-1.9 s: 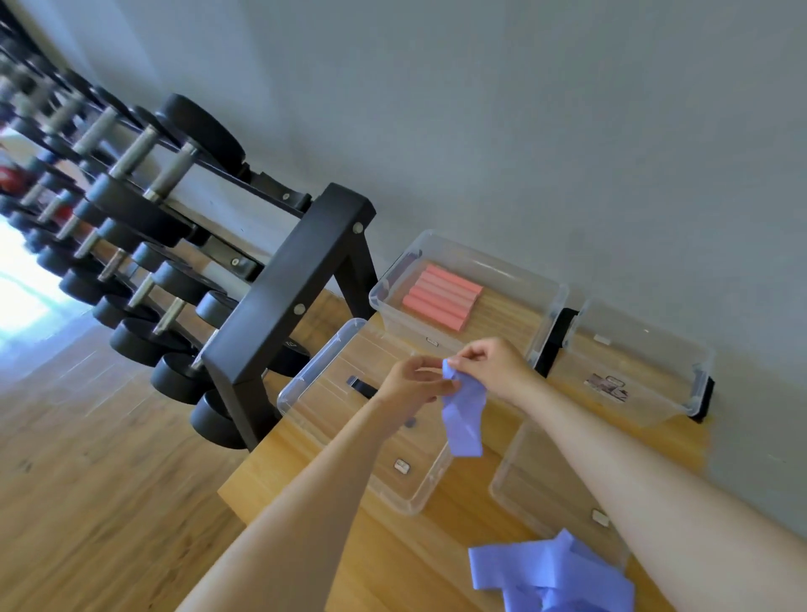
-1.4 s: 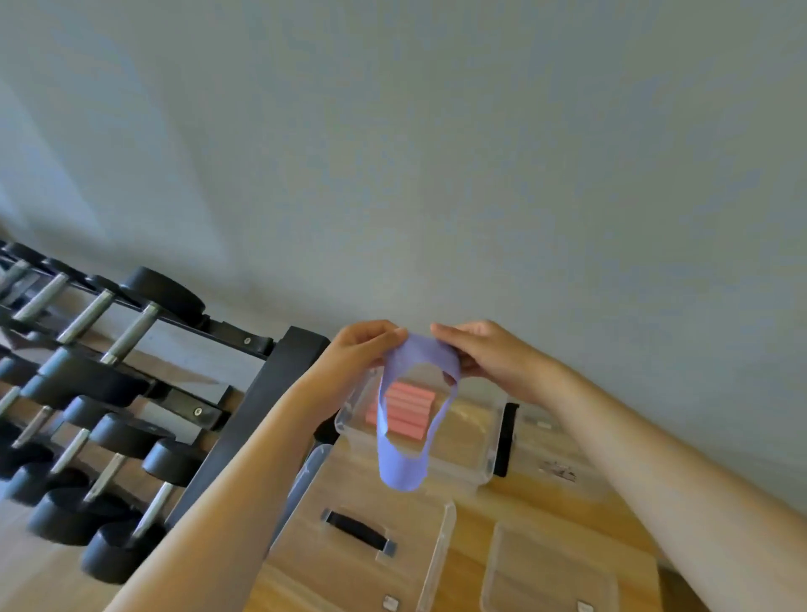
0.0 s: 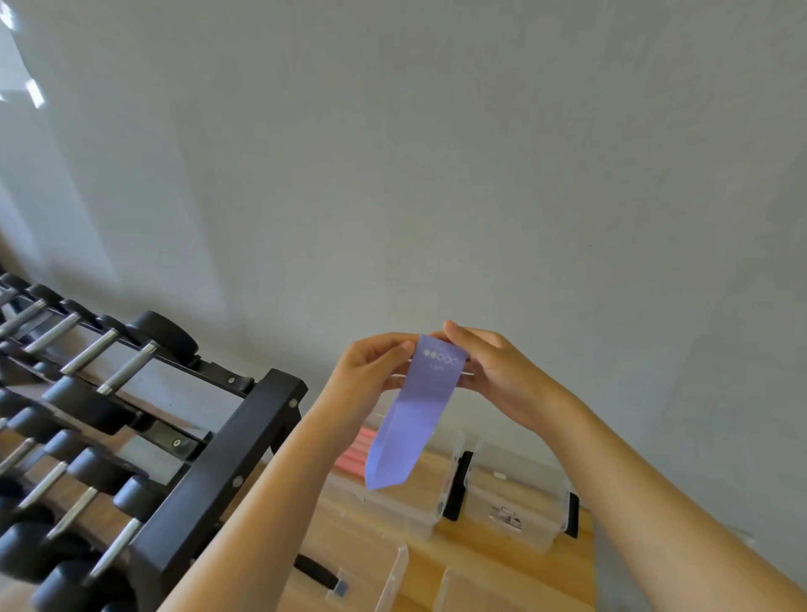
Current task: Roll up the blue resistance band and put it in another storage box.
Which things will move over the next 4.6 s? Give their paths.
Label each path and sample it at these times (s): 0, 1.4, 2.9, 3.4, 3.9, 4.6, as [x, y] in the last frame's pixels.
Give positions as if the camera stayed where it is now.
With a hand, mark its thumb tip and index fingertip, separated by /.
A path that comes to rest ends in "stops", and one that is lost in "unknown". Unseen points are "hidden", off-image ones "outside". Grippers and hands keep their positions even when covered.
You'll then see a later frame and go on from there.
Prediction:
blue resistance band: [414, 411] [427, 421] [437, 418] [482, 396] [508, 405] [534, 425]
left hand: [408, 346]/[434, 347] [414, 347]/[441, 344] [432, 324]/[444, 331] [474, 335]/[473, 313] [513, 318]/[512, 332] [515, 332]/[511, 327]
right hand: [443, 322]/[415, 347] [444, 347]/[443, 352] [465, 314]/[437, 333] [492, 292]/[482, 321] [521, 344]/[531, 310] [546, 321]/[549, 326]

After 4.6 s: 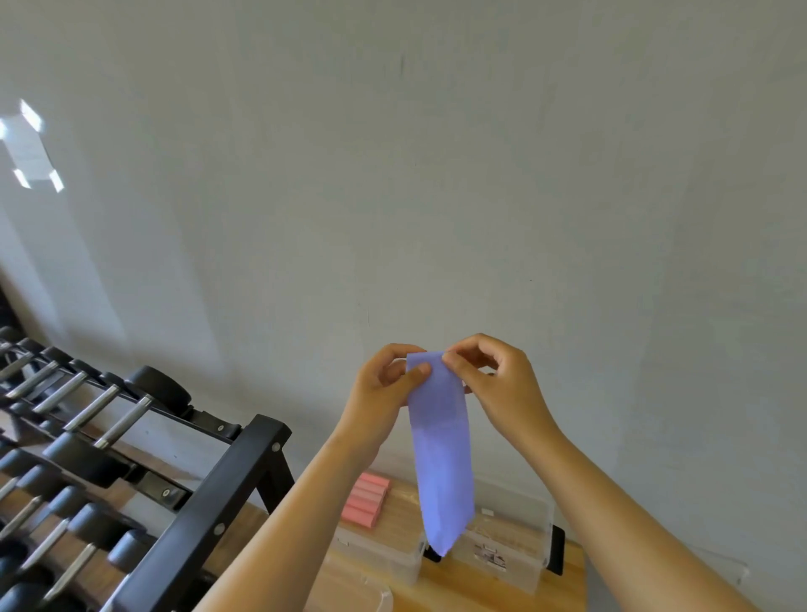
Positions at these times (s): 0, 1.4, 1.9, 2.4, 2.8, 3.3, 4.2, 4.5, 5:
blue resistance band: [441, 452] [454, 502] [451, 528] [472, 573] [493, 587] [487, 566] [481, 541] stops
left hand: [424, 367]/[425, 363] [428, 419]/[452, 416] [427, 441]/[436, 464] [436, 455]/[452, 454] [437, 471]/[462, 479] [446, 466]/[453, 459] [445, 462]/[453, 449] [450, 458]/[453, 454] [450, 471]/[452, 451]
right hand: [448, 356]/[447, 360] [441, 412]/[442, 418] [456, 440]/[457, 446] [481, 438]/[477, 444] [500, 454]/[501, 476] [485, 461]/[475, 454] [484, 461]/[470, 445] [490, 458]/[475, 455] [485, 471]/[474, 456]

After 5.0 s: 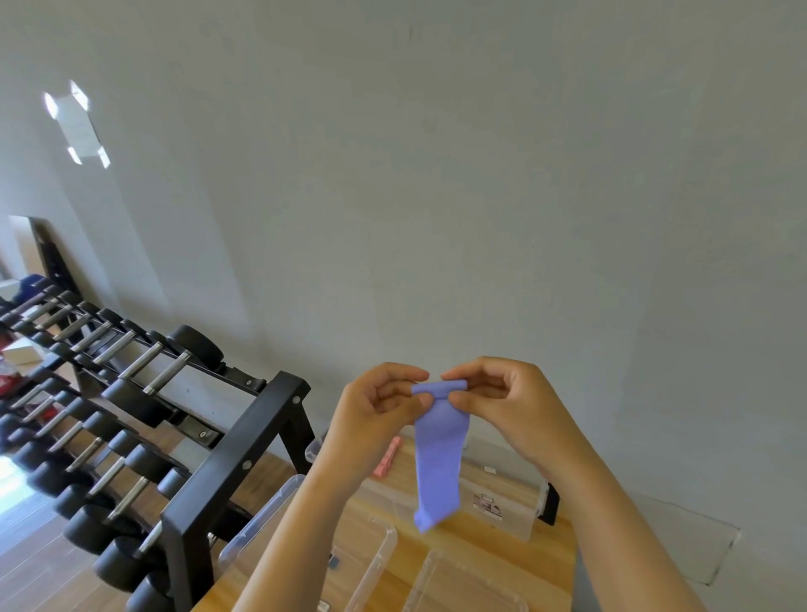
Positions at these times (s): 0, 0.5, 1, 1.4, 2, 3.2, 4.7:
blue resistance band: [440, 450] [443, 492] [430, 443] [451, 442] [431, 452] [437, 440] [437, 429]
left hand: [424, 398]/[426, 380] [430, 394]/[428, 389] [431, 389]/[433, 386] [430, 384]/[433, 388] [430, 396]/[433, 386] [420, 394]/[430, 394] [426, 412]/[429, 398]
right hand: [452, 396]/[441, 382] [443, 397]/[444, 386] [445, 384]/[447, 372] [455, 392]/[453, 383] [449, 389]/[453, 381] [448, 413]/[446, 401] [452, 417]/[444, 395]

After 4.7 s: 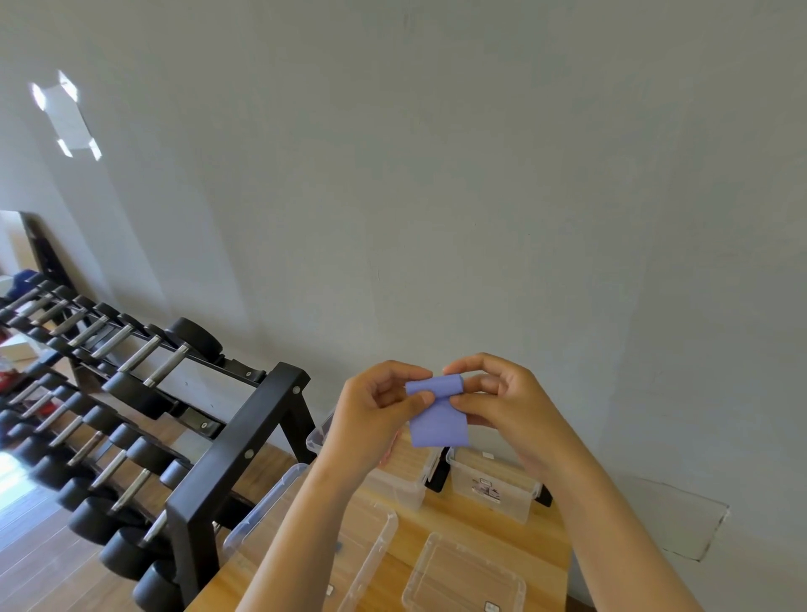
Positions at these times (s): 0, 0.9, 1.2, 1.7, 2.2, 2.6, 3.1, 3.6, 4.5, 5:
blue resistance band: [438, 410] [437, 399] [427, 391] [413, 382] [413, 395] [461, 401] [491, 440] [484, 458] [473, 455] [474, 456]
left hand: [427, 394]/[429, 380] [426, 386]/[438, 391] [421, 391]/[424, 381] [407, 380]/[434, 378] [408, 396]/[418, 399] [459, 403]/[463, 406] [489, 436]/[486, 441] [451, 445]/[440, 433] stops
right hand: [452, 398]/[444, 377] [443, 391]/[442, 381] [440, 386]/[437, 377] [427, 378]/[432, 383] [427, 393]/[434, 394] [473, 407]/[475, 399] [498, 448]/[498, 446] [489, 470]/[488, 468] [481, 458]/[483, 456] [479, 463]/[480, 461]

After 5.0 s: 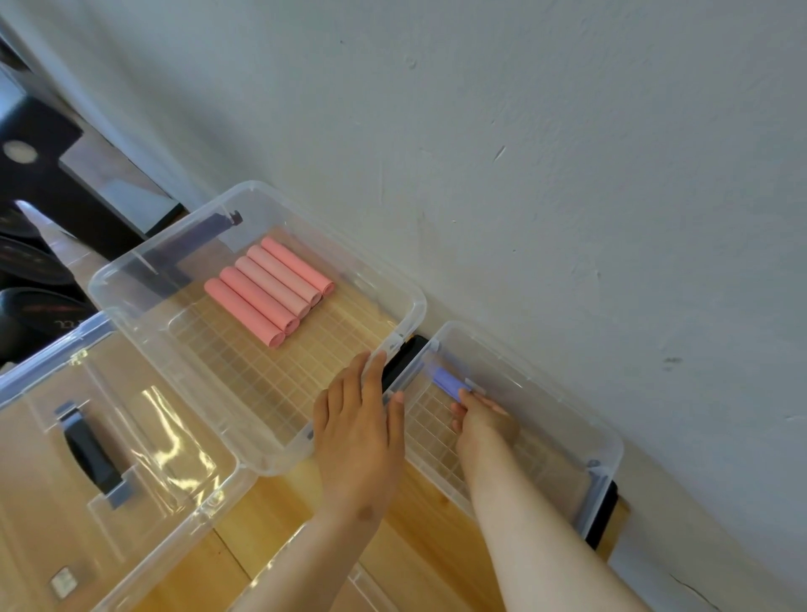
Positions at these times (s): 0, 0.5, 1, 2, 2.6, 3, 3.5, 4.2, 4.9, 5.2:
left hand: [393, 390]/[380, 354] [393, 389]/[381, 353] [393, 389]/[380, 353] outside outside outside outside unknown
right hand: [454, 397]/[458, 394] [462, 410]/[459, 400] [458, 411]/[459, 402] outside outside outside outside unknown

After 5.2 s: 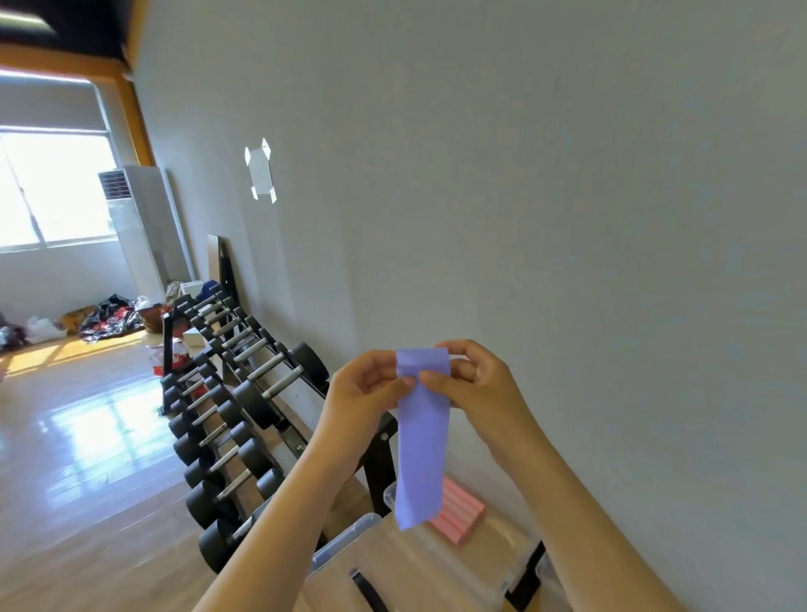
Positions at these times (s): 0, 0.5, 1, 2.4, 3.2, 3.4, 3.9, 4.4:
blue resistance band: [421, 435] [470, 477] [472, 472] [480, 480] [491, 490] [489, 487] [487, 496] [477, 487]
left hand: [405, 381]/[411, 366] [430, 371]/[435, 351] [465, 390]/[465, 383] [471, 398]/[479, 410] [461, 403]/[464, 425] [458, 403]/[460, 426] [457, 403]/[459, 426] [456, 411]/[468, 415]
right hand: [420, 375]/[429, 355] [445, 356]/[452, 344] [481, 399]/[490, 379] [489, 404]/[491, 407] [487, 407]/[487, 408] [488, 409]/[490, 410] [486, 408]/[488, 409] [492, 407]/[493, 411]

